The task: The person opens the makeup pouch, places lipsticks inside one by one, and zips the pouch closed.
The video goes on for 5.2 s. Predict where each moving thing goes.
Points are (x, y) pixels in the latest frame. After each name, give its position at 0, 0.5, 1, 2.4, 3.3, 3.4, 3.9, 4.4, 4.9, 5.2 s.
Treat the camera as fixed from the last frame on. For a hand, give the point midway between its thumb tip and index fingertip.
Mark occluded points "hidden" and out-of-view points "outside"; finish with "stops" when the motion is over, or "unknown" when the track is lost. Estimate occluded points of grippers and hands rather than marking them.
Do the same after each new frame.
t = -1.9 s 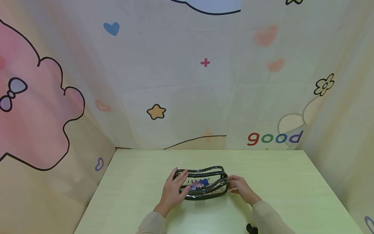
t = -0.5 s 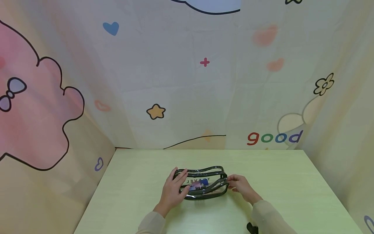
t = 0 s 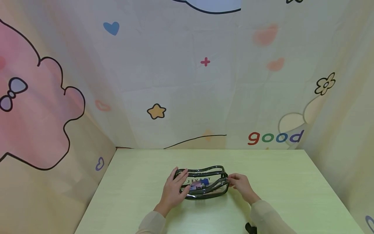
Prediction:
right hand: (227, 175) (227, 175) (229, 173) (228, 169) (226, 167) (226, 167) (224, 167) (220, 168) (218, 169) (216, 170)

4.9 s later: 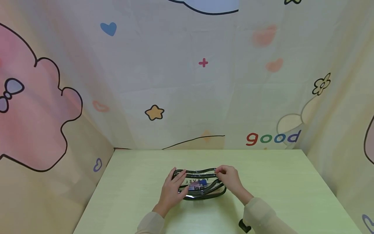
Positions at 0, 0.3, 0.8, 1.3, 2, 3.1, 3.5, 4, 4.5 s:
right hand: (216, 170) (214, 171) (211, 171) (209, 172) (206, 172) (208, 173) (208, 172) (205, 173) (202, 174)

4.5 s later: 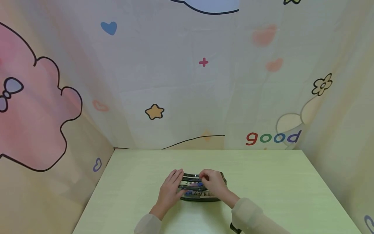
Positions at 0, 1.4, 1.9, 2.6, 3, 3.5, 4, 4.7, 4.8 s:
right hand: (202, 174) (187, 175) (187, 174) (194, 174) (195, 176) (198, 176) (204, 172) (209, 175) (209, 175)

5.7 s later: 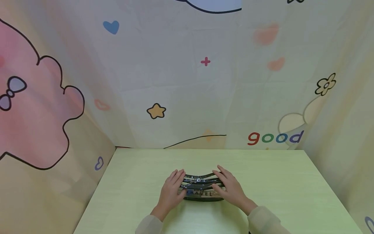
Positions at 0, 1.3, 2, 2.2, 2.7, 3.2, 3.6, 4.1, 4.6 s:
left hand: (187, 176) (199, 176) (198, 176) (198, 176) (198, 178) (198, 179) (197, 177) (195, 176) (192, 177)

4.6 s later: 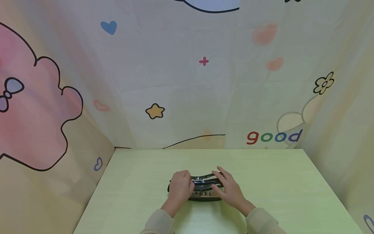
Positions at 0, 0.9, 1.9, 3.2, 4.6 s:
left hand: (191, 177) (188, 176) (186, 178) (179, 178) (173, 179)

